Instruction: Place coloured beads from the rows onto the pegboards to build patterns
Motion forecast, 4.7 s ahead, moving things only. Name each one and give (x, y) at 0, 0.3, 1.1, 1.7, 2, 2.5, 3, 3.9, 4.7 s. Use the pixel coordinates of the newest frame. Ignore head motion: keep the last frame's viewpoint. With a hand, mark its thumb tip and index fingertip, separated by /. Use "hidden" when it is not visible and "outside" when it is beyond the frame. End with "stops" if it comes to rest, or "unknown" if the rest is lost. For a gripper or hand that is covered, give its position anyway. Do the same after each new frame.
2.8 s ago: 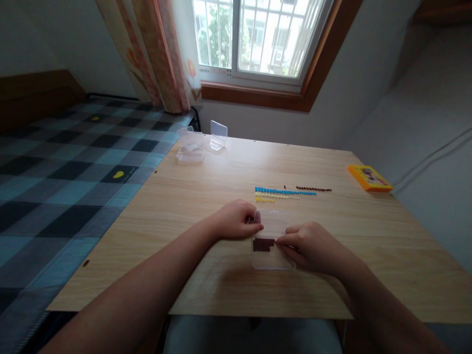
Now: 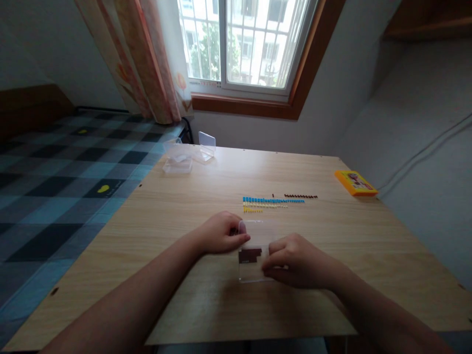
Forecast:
small brown bead: (273, 196) (273, 196) (273, 196) (273, 196) (273, 196) (273, 196) (273, 196) hidden (265, 269)
small brown bead: (263, 270) (263, 260) (262, 255) (263, 255) (262, 254) hidden hidden hidden hidden
left hand: (248, 239)/(237, 245) (248, 240)/(237, 246) (247, 239)/(236, 245) (247, 240)/(236, 246) (246, 241)/(236, 247) (246, 240)/(239, 246) (247, 236)/(245, 238) (250, 235)/(243, 239) (249, 238)/(242, 240)
right hand: (269, 272)/(266, 279) (270, 263)/(267, 270) (273, 259)/(269, 267) (272, 259)/(270, 266) (271, 258)/(271, 266) (274, 257)/(270, 264) (296, 190)/(292, 189) (276, 195)/(276, 196) (271, 269)/(272, 280)

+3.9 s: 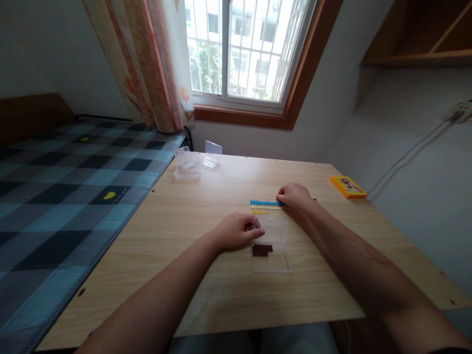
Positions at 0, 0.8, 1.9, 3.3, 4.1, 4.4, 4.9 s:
small brown bead: hidden (279, 260) (275, 261) (269, 254) hidden hidden hidden
left hand: (262, 233)/(255, 238) (261, 236)/(254, 239) (261, 239)/(255, 240) (258, 238)/(255, 241) (258, 222)/(257, 226) (226, 194)/(227, 198) (231, 201)/(227, 191)
right hand: (280, 198)/(280, 199) (285, 260)/(286, 271) (287, 260)/(280, 269) (280, 258)/(278, 266) (313, 204)/(304, 202) (309, 195)/(303, 191) (298, 191)/(292, 188)

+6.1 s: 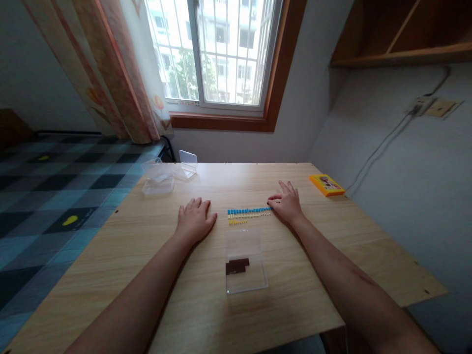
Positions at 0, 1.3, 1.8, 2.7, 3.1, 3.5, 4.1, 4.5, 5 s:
small brown bead: hidden (262, 235) (251, 280) (251, 275) (251, 276) (246, 272) (244, 269) hidden hidden
left hand: (214, 213)/(209, 203) (229, 225)/(226, 225) (234, 251)/(228, 242) (230, 246)/(226, 245) (231, 244)/(226, 243) (230, 245)/(226, 244) (230, 245)/(226, 244) (235, 244)/(227, 239) (213, 207)/(210, 217)
right hand: (269, 201)/(268, 200) (267, 237)/(264, 242) (262, 280)/(264, 292) (261, 273)/(262, 284) (262, 275)/(258, 284) (259, 272)/(263, 283) (255, 271)/(249, 277) (267, 237)/(259, 235) (285, 199)/(283, 196)

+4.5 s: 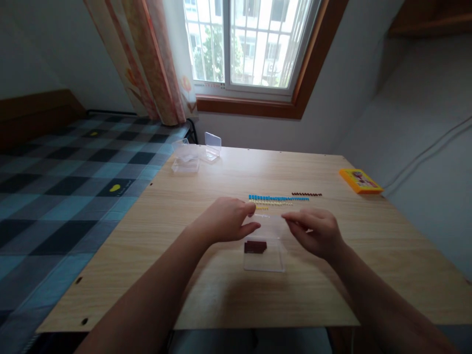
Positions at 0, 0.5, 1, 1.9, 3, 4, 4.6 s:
small brown bead: hidden hidden hidden (291, 192) (303, 209) (270, 260) (264, 254)
left hand: (256, 226)/(248, 220) (235, 188)/(232, 197) (237, 187)/(233, 197) (233, 184)/(228, 195) (236, 188)/(230, 199) (256, 207)/(245, 212) (259, 219)/(248, 223)
right hand: (291, 223)/(282, 220) (309, 189)/(306, 186) (297, 191)/(292, 193) (292, 189)/(293, 190) (307, 212)/(304, 212) (278, 261)/(278, 269) (274, 259)/(271, 266)

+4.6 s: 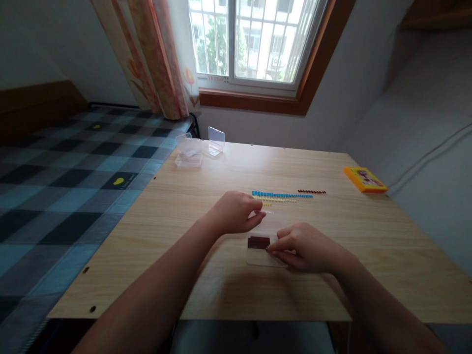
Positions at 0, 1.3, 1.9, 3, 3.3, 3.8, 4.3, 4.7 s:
small brown bead: hidden hidden hidden (291, 186) (292, 180) (278, 243) (271, 250) (273, 249)
left hand: (263, 215)/(251, 219) (262, 206)/(252, 210) (232, 180)/(233, 189) (231, 177)/(233, 189) (231, 178)/(233, 189) stops
right hand: (278, 254)/(274, 261) (317, 200)/(308, 198) (309, 185)/(306, 185) (294, 186)/(292, 186) (294, 181)/(292, 182) (286, 246)/(283, 253) (282, 253)/(280, 263) (282, 250)/(280, 257)

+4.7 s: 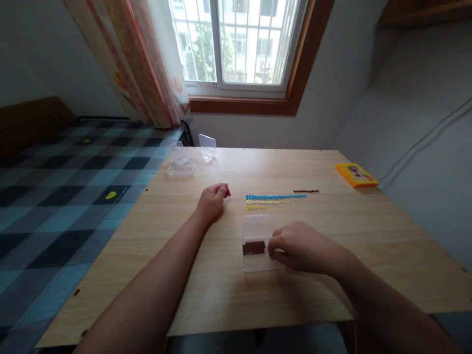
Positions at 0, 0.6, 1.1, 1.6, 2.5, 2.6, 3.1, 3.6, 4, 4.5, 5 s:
small brown bead: (269, 254) (269, 247) (267, 245) (266, 244) (265, 246) (264, 246) (263, 244) (263, 243) (264, 243) hidden hidden
left hand: (227, 185)/(228, 197) (243, 239)/(239, 231) (245, 240)/(240, 239) (242, 240)/(244, 242) (241, 240)/(244, 242) (242, 240)/(245, 241) (243, 240)/(244, 242) (243, 240)/(244, 241) (243, 239)/(244, 241) (244, 238)/(243, 239) (237, 206)/(238, 221)
right hand: (278, 254)/(276, 261) (277, 251)/(277, 257) (275, 247)/(274, 256) (272, 245)/(270, 253) (272, 245)/(268, 252) (272, 245)/(268, 252) (270, 244)/(269, 251) (270, 245)/(271, 252) (269, 244)/(270, 251) (306, 180)/(301, 188) (300, 182)/(294, 189)

